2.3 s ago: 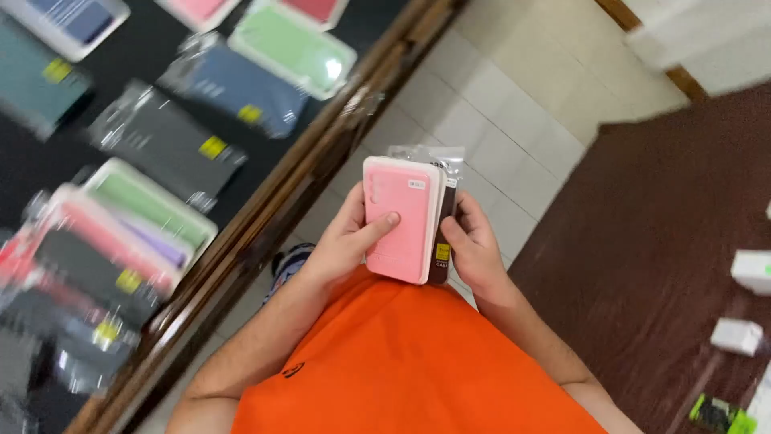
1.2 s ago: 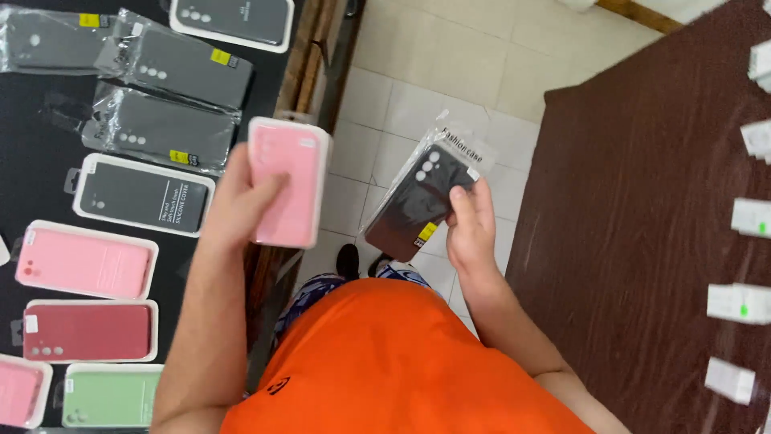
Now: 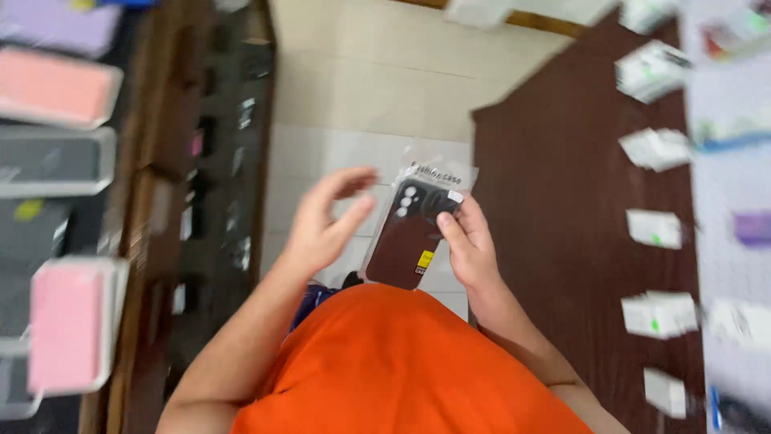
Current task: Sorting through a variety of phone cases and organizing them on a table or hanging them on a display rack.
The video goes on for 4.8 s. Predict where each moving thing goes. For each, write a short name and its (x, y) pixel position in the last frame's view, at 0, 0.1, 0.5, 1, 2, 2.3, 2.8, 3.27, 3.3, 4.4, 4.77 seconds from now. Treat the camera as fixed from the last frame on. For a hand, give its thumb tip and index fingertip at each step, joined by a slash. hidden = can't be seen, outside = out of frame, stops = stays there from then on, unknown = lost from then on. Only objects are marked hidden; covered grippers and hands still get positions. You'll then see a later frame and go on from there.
black phone case in clear plastic bag: (412, 233) (442, 239) (559, 259) (655, 276) outside outside outside outside outside hidden hidden
pink phone case in white package: (70, 325) (70, 325) (70, 325) (70, 325) (70, 325) (70, 325) (70, 325) (70, 325) (70, 325) (70, 325) (63, 285)
left hand: (377, 201)/(375, 171) (460, 181)/(466, 168) (633, 233)/(633, 236) outside/(759, 270) outside outside outside (640, 210)/(650, 202) (635, 202)/(644, 194) (171, 310)/(113, 305) (143, 288)/(50, 280)
right hand: (443, 212)/(438, 189) (477, 222)/(472, 198) (636, 269)/(642, 256) (742, 291)/(734, 290) outside outside outside (652, 238)/(663, 241) (645, 231)/(656, 232) (237, 291)/(219, 270) (177, 268)/(178, 260)

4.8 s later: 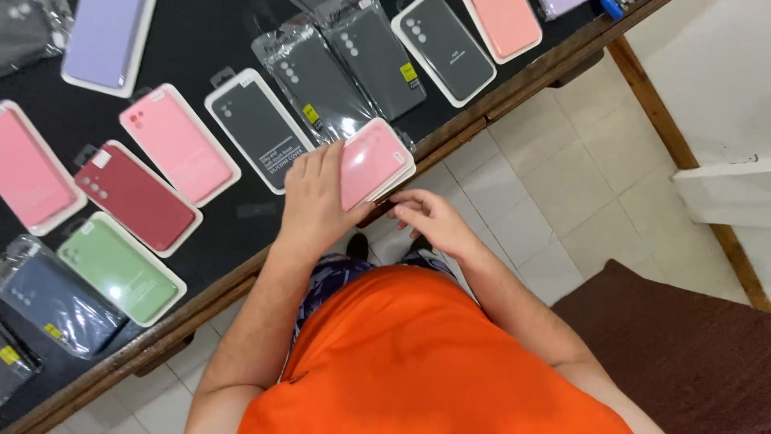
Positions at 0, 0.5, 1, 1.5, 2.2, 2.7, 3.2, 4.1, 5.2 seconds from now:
pink phone case in white package: (359, 166) (369, 175) (358, 170) (451, 212) (641, 311) (706, 377) outside outside outside
left hand: (375, 205)/(341, 144) (379, 216)/(346, 147) (366, 212)/(336, 154) (445, 264)/(429, 198) (676, 315)/(667, 358) (768, 386)/(746, 428) outside outside outside
right hand: (397, 210)/(393, 198) (406, 185)/(403, 191) (413, 185)/(410, 193) (490, 235)/(459, 218) outside/(676, 399) outside outside outside outside

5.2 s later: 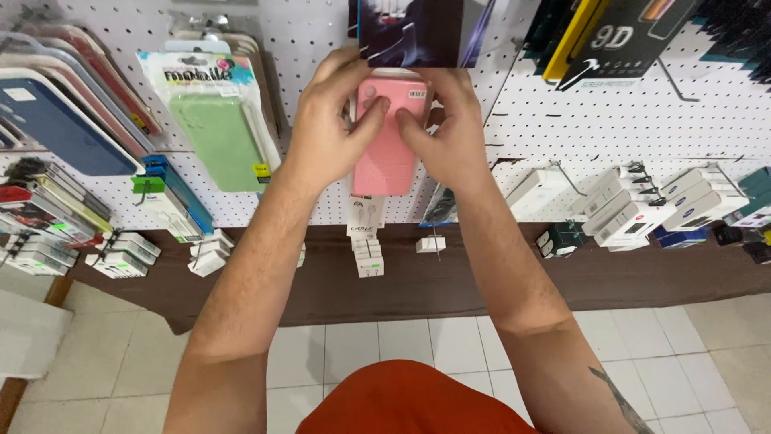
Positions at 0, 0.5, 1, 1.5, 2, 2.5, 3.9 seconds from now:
pink phone case in white package: (389, 135) (381, 118) stops
left hand: (381, 100)/(382, 69) (348, 216)/(338, 191) outside outside outside outside outside
right hand: (405, 115)/(409, 71) (404, 174)/(449, 132) (309, 392)/(295, 375) outside outside outside outside

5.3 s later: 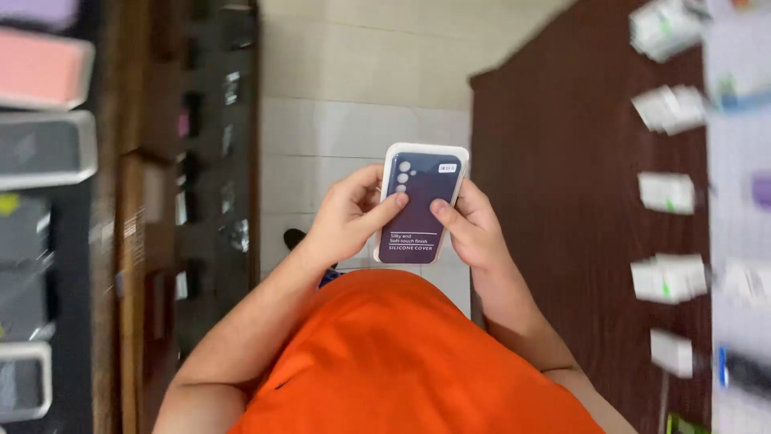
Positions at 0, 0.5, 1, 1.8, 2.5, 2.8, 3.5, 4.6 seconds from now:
navy phone case in white package: (419, 205) (600, 289) (650, 287) outside outside outside outside hidden
left hand: (405, 194)/(407, 184) (585, 274)/(588, 266) (655, 271)/(703, 244) outside outside outside outside (391, 259)/(381, 249)
right hand: (435, 202)/(428, 180) (617, 294)/(642, 269) (642, 304)/(677, 303) (764, 407)/outside outside outside outside (443, 250)/(437, 237)

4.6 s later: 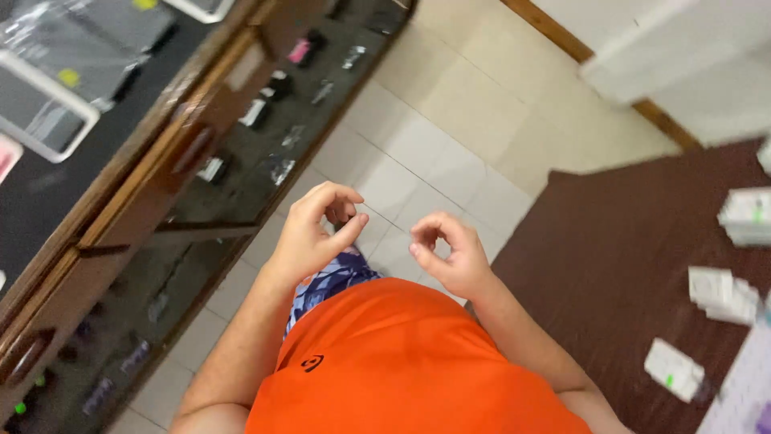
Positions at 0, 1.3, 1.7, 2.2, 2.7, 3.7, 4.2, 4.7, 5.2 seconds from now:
left hand: (362, 218)/(360, 203) (42, 216)/(20, 207) (67, 205)/(41, 195) (31, 248)/outside outside outside outside outside outside
right hand: (412, 247)/(413, 233) (60, 197)/(42, 191) (98, 183)/(75, 177) (83, 208)/(72, 202) (22, 297)/(6, 290) (4, 317)/outside outside/(1, 306) outside outside

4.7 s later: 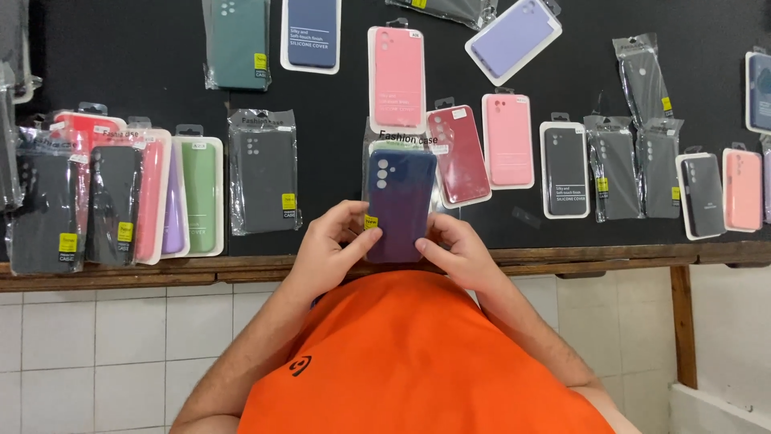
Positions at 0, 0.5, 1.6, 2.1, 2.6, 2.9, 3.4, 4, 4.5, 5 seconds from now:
blue phone case in clear plastic bag: (400, 203) (396, 197) (335, 181) stops
light green phone case in white package: (411, 189) (411, 189) (411, 189) (411, 189) (404, 188) (413, 202) (417, 204) (395, 197) (413, 198) (364, 204)
left hand: (377, 235)/(372, 211) (375, 232)/(371, 210) (346, 210)/(333, 175) (412, 253)/(406, 205) (409, 254)/(401, 204) (406, 253)/(400, 206) (400, 236)/(385, 188) (387, 218)/(384, 202) (405, 240)/(384, 184) (323, 239)/(388, 202)
right hand: (417, 241)/(416, 244) (418, 240)/(416, 240) (416, 233)/(412, 206) (416, 235)/(412, 215) (431, 224)/(450, 178) (421, 220)/(447, 170) (434, 234)/(466, 169) (425, 223)/(419, 208) (412, 242)/(413, 212) (429, 236)/(412, 226)

